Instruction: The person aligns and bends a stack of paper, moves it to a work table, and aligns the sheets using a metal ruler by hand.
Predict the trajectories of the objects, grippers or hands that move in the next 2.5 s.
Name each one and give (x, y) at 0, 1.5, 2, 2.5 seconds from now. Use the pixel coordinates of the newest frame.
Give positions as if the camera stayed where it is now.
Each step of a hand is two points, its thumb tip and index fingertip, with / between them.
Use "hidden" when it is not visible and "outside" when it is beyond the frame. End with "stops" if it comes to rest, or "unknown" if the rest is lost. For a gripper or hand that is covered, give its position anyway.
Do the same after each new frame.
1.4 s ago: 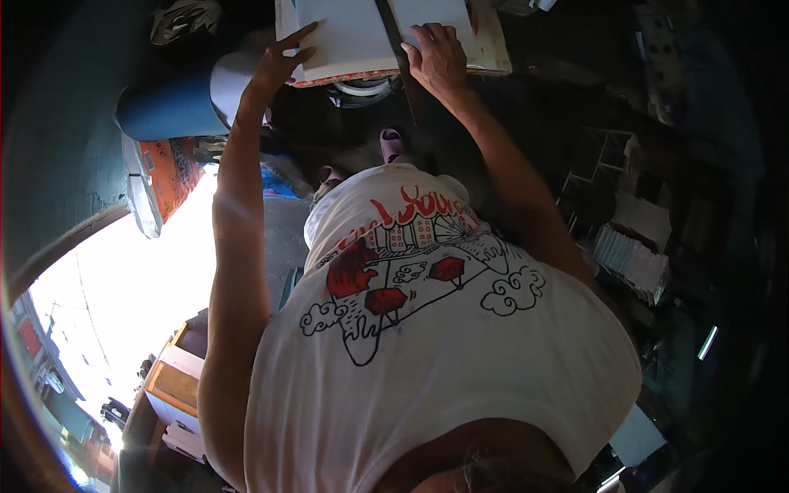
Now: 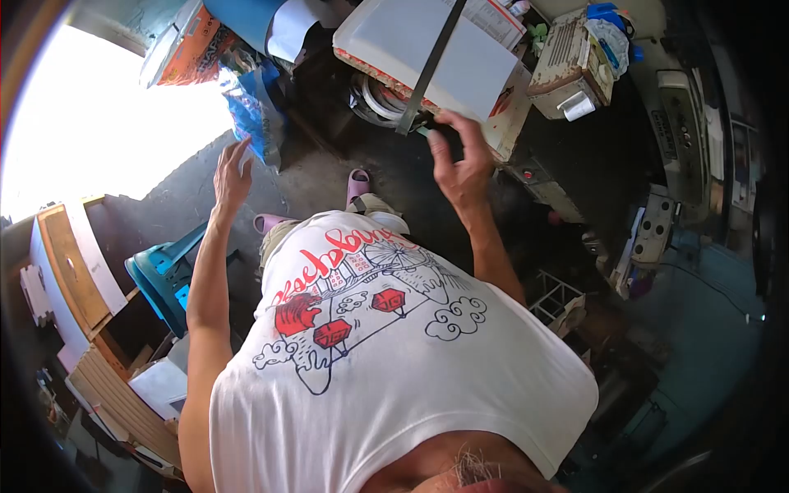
left hand: (248, 159)/(248, 136) (184, 283)/(184, 277) (167, 256)/(169, 257) (165, 223)/(168, 225)
right hand: (434, 137)/(446, 121) (355, 87)/(406, 90) (373, 67)/(422, 57) (362, 62)/(413, 55)

